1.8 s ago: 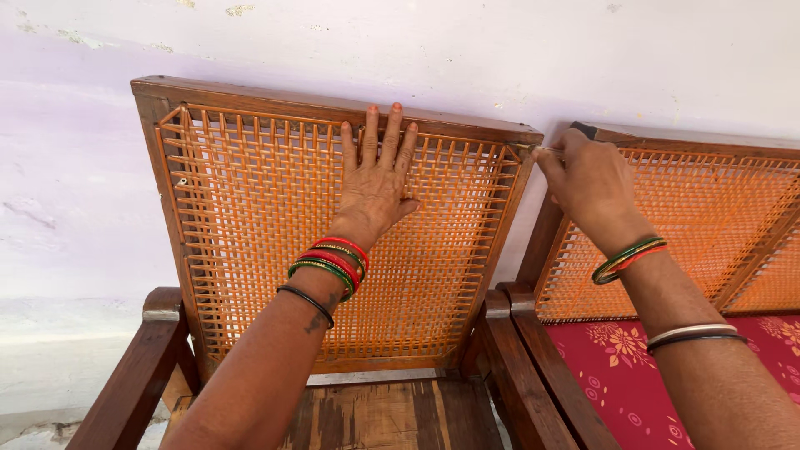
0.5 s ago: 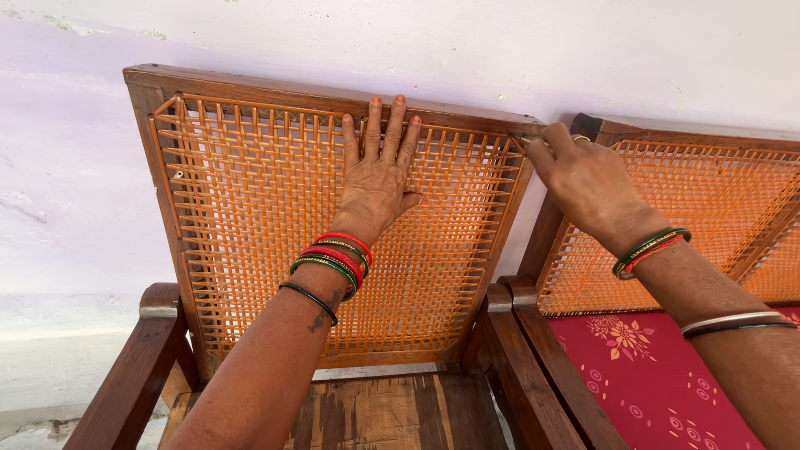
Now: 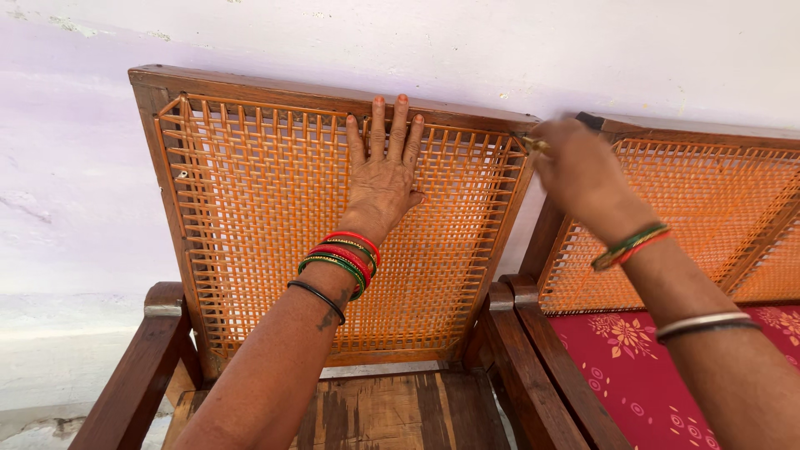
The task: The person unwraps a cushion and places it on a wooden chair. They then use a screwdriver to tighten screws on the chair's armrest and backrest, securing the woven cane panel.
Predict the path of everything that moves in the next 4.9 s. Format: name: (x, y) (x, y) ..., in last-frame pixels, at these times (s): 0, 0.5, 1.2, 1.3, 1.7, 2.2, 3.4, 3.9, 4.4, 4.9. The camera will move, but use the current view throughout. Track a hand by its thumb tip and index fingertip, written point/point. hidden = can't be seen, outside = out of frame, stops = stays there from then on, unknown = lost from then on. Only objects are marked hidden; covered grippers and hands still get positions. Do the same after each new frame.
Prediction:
small metal screwdriver: (536, 145) (536, 144) (536, 153) (528, 149) (540, 143) (548, 149) (530, 191) (487, 147) (498, 156) (510, 164)
left hand: (426, 199)/(422, 117) (427, 196)/(438, 138) (419, 189)/(437, 138) (420, 190)/(437, 138) (426, 193)/(438, 137) (423, 191)/(438, 136) (522, 174)/(524, 197) (487, 153)/(476, 151) (492, 154)/(499, 141) (520, 169)/(516, 155)
right hand: (540, 153)/(542, 141) (545, 145)/(550, 150) (534, 163)/(550, 151) (538, 172)/(547, 153) (556, 142)/(560, 160) (558, 163)/(560, 149) (523, 191)/(529, 178) (535, 212)/(546, 195) (539, 214)/(551, 197) (528, 202)/(542, 163)

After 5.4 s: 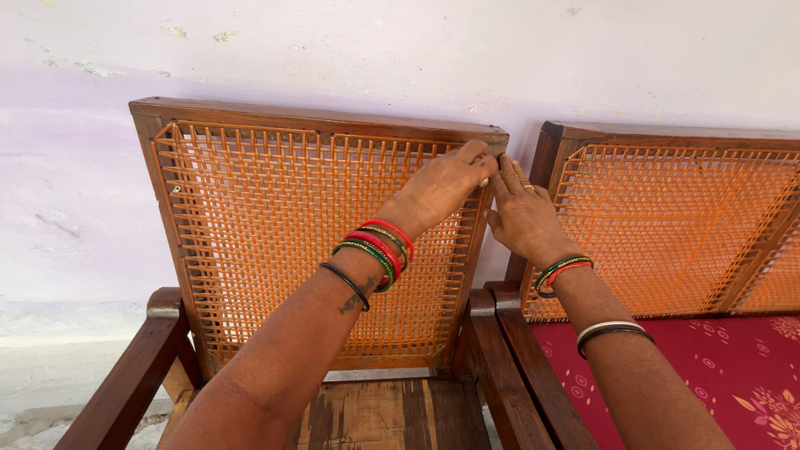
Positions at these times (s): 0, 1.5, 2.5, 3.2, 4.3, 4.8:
small metal screwdriver: (484, 179) (494, 169) (497, 168) (493, 184) (309, 158) (325, 158)
left hand: (476, 179)/(486, 166) (484, 173)/(490, 151) (487, 173)/(504, 146) (480, 190)/(497, 166) (313, 169)/(311, 150) (322, 167)/(328, 144)
right hand: (491, 216)/(498, 166) (489, 224)/(497, 177) (485, 223)/(497, 178) (479, 226)/(491, 210) (384, 198)/(389, 143) (380, 197)/(387, 146)

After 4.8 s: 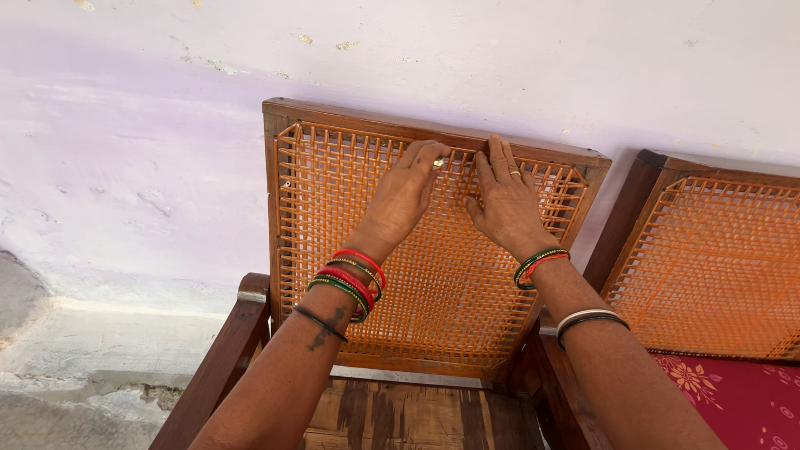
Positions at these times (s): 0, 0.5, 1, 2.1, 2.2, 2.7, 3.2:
small metal screwdriver: (439, 161) (462, 166) (458, 156) stops
left hand: (433, 169)/(444, 149) (455, 171)/(463, 151) (409, 194)/(406, 144) (419, 204)/(411, 147) (421, 207)/(412, 148) stops
right hand: (469, 203)/(482, 155) (463, 182)/(463, 146) (463, 169)/(466, 153) (445, 159)/(458, 152) (446, 160)/(457, 156) (459, 156)/(461, 156) (456, 165)/(461, 152)

